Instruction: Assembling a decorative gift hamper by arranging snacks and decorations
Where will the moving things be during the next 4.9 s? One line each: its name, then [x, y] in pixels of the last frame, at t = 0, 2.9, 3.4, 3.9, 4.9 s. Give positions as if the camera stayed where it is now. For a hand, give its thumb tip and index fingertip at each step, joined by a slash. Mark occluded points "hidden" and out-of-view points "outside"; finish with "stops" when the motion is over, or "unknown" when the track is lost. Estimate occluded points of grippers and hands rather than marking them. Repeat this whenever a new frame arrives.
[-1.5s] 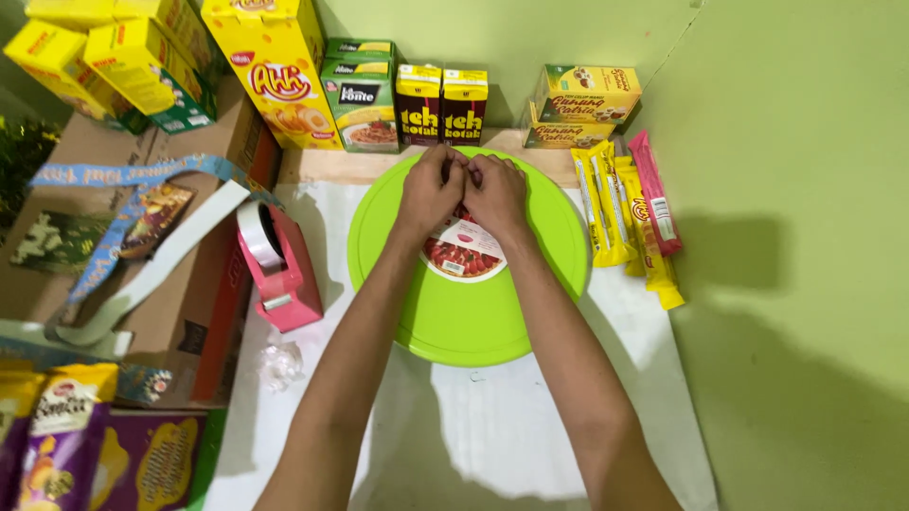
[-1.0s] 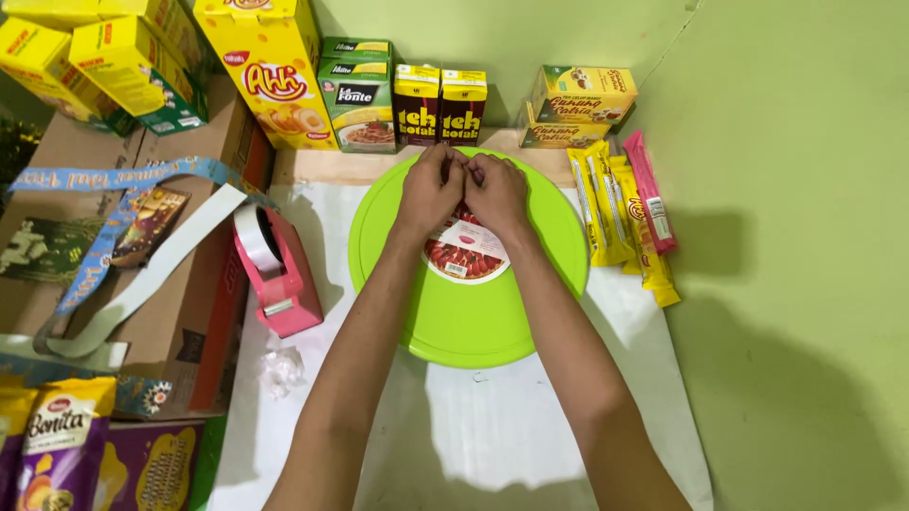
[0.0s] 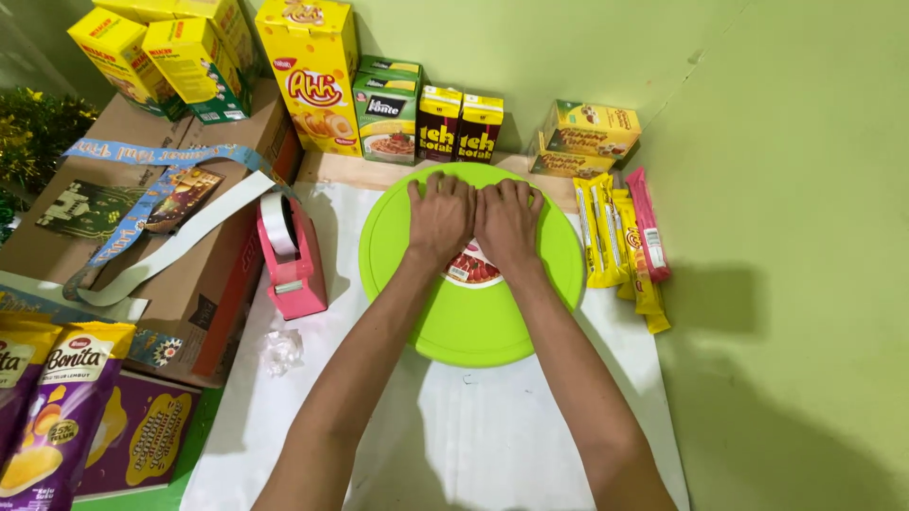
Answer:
grey lace-pattern plastic basket: hidden outside [470, 171] [487, 212] [480, 211]
right hand: [481, 196]/[485, 199] outside [589, 222]/[589, 195] [603, 276]/[582, 252] [595, 283]/[593, 263]

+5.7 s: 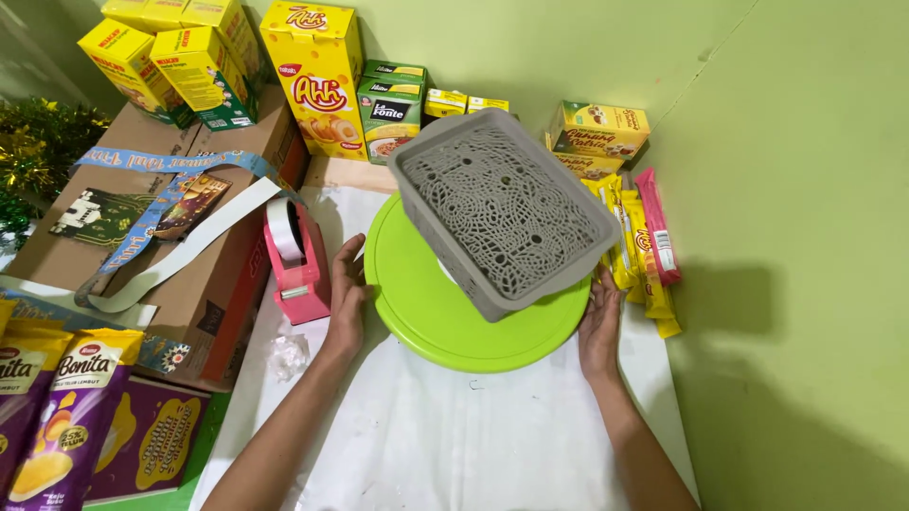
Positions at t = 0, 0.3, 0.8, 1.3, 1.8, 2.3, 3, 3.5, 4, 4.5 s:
grey lace-pattern plastic basket: [503, 213] [514, 217] [512, 232] [514, 241] [496, 250] stops
left hand: [371, 291]/[358, 240] [379, 297]/[361, 238] [376, 289]/[357, 240] [367, 274]/[349, 240] [398, 313]/[389, 282] [390, 327]/[368, 277] [467, 323]/[484, 294] [475, 315]/[491, 289] [465, 313]/[482, 294] [477, 319]/[481, 295]
right hand: [621, 293]/[603, 267] [622, 292]/[608, 264] [615, 298]/[605, 274] [610, 301]/[614, 271] [573, 328]/[591, 284] [584, 333]/[608, 285] [507, 328]/[484, 285] [511, 321]/[491, 278] stops

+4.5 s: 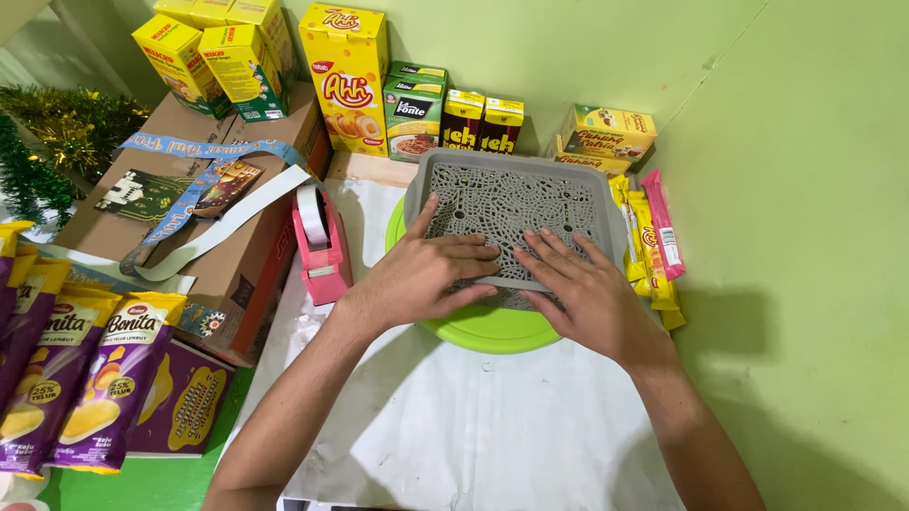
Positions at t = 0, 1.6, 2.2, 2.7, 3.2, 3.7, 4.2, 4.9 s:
grey lace-pattern plastic basket: [511, 227] [517, 236] [513, 235] [488, 220] [490, 210] [506, 200] [505, 202] [513, 203]
left hand: [495, 292]/[499, 272] [448, 468]/[473, 465] [484, 407]/[475, 338] [410, 326]/[371, 272] [414, 331]/[372, 270] [419, 285]/[379, 223] [433, 275]/[420, 223] [422, 272]/[423, 245]
right hand: [524, 294]/[511, 252] [575, 304]/[603, 222] [721, 235]/[711, 197] [674, 235]/[665, 202] [589, 309]/[572, 280] [554, 355]/[540, 337] [558, 290]/[573, 253] [566, 294]/[579, 280]

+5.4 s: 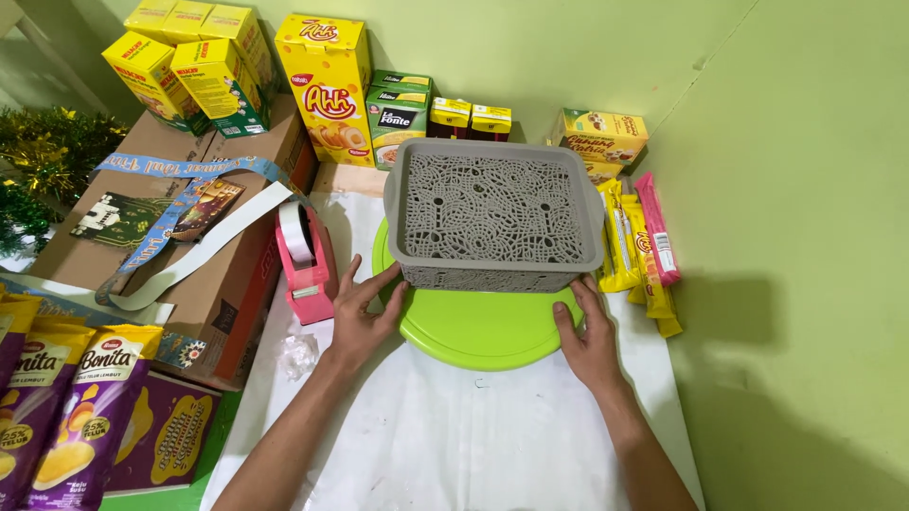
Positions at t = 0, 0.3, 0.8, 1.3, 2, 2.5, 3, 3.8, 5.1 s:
left hand: [402, 288]/[399, 268] [403, 289]/[398, 270] [400, 287]/[395, 275] [400, 287]/[393, 271] [406, 291]/[397, 267] [399, 288]/[398, 267] [398, 288]/[399, 267] [376, 293]/[375, 279] [358, 75]/[339, 43]
right hand: [558, 306]/[570, 282] [559, 307]/[571, 281] [561, 307]/[570, 280] [565, 310]/[571, 279] [563, 311]/[571, 281] [565, 311]/[569, 281] [564, 311]/[569, 280] [584, 297]/[598, 270] [419, 109]/[418, 75]

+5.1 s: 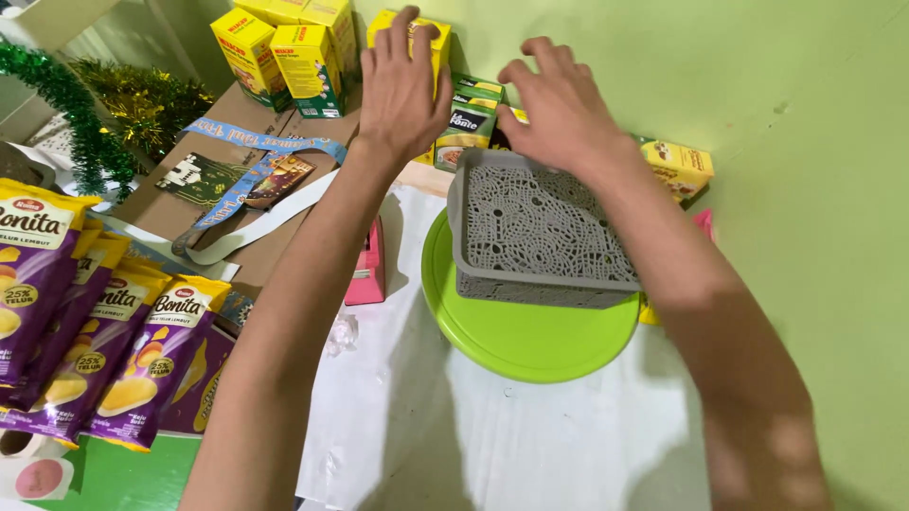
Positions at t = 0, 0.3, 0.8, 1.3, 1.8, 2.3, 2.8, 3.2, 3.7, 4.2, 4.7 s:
tall yellow Nabati Ahh snack box: [412, 85] [412, 84] [410, 89] [410, 96] [396, 105] [440, 30] [640, 96] [610, 111] [602, 105] [614, 115] [614, 115]
left hand: [448, 72]/[435, 40] [435, 87]/[426, 43] [392, 99]/[402, 35] [407, 98]/[397, 40] [379, 9]/outside outside [504, 123]/[490, 98] [547, 185]/[523, 122] [533, 186]/[519, 127] [522, 206]/[511, 122] [528, 196]/[504, 153]
right hand: [500, 113]/[504, 79] [451, 87]/[449, 59] [436, 91]/[437, 48] [421, 107]/[425, 45] [420, 94]/[408, 38] [493, 4]/[506, 6] [726, 44]/[730, 48] [668, 70]/[663, 57] [644, 115]/[728, 0] [584, 218]/[613, 185] [583, 211]/[603, 194]

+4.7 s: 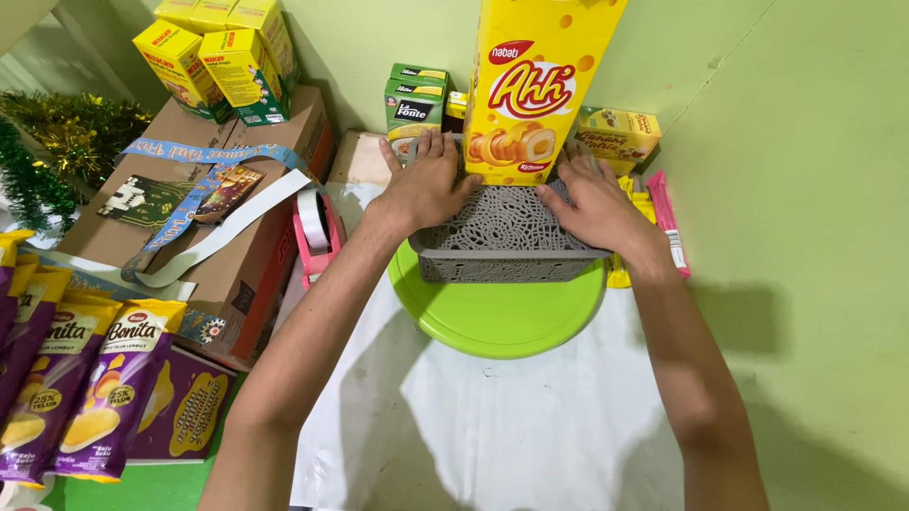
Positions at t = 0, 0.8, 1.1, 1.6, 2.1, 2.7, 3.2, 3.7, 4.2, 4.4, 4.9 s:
left hand: [479, 178]/[451, 139] [487, 168]/[469, 140] [490, 169]/[463, 138] [482, 181]/[462, 136] [485, 178]/[465, 150] stops
right hand: [531, 186]/[551, 167] [542, 187]/[552, 203] [534, 188]/[551, 189] [524, 187]/[553, 173] [521, 189]/[553, 182] [530, 186]/[553, 185] [535, 179]/[551, 183] [536, 180]/[553, 189] [535, 182]/[554, 194] [532, 180]/[552, 195] [535, 183]/[551, 187]

